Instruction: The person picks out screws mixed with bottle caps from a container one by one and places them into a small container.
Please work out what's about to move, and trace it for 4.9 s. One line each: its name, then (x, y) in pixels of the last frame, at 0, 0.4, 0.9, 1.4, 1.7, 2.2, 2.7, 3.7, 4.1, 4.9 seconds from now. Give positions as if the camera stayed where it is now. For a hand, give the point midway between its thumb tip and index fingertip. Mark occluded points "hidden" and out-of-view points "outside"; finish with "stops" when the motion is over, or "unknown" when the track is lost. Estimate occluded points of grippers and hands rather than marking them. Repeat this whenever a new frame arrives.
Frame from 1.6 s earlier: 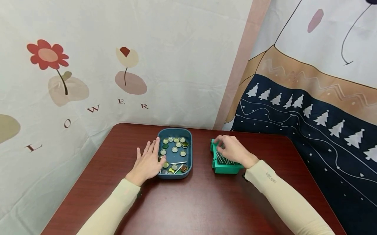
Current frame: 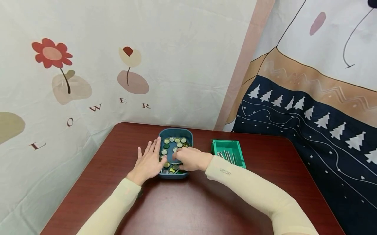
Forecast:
long silver screw: hidden hidden (177, 154) (179, 149) (180, 149) (185, 149) (196, 151) (213, 149) (218, 148) (226, 150)
right hand: (170, 166) (169, 164) (172, 156) (171, 150) (171, 151) (176, 150) (186, 149) (202, 147) (210, 146) (217, 147)

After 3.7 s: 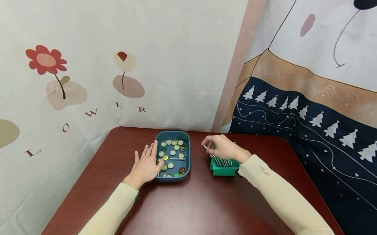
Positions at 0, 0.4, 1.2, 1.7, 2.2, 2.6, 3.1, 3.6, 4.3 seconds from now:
long silver screw: (209, 151) (215, 150) (223, 152) (221, 156) hidden hidden hidden hidden hidden
right hand: (199, 149) (206, 147) (214, 148) (212, 152) (210, 148) (201, 146) (184, 150) (171, 155) (168, 163)

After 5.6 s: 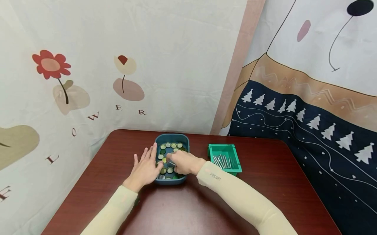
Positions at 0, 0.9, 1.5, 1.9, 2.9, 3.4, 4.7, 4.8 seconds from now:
long silver screw: (174, 164) (177, 159) (189, 154) (204, 152) (220, 154) (221, 159) hidden hidden
right hand: (165, 165) (168, 159) (183, 155) (195, 152) (212, 153) (214, 155) (195, 153) (190, 155)

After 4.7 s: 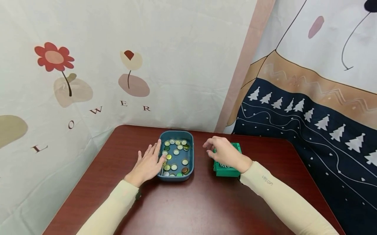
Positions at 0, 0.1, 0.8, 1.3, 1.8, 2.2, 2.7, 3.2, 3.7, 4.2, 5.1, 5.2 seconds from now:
long silver screw: (163, 172) (163, 172) (163, 172) (163, 171) (177, 169) (175, 166) (173, 163) (174, 161) (180, 162) (192, 162) (212, 156) (214, 154)
right hand: (200, 151) (195, 153) (168, 168) (161, 172) (171, 169) (170, 166) (167, 165) (167, 162) (170, 161) (180, 160) (201, 153) (203, 152)

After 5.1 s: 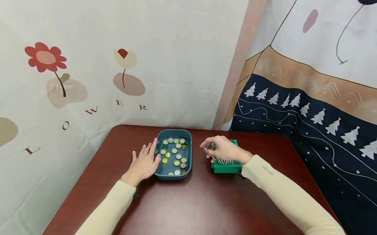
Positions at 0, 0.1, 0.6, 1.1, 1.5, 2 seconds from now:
long silver screw: (209, 153) (211, 152) (218, 149) (222, 148) (224, 149) (227, 155)
right hand: (198, 151) (200, 149) (209, 146) (212, 146) (214, 145) (218, 147)

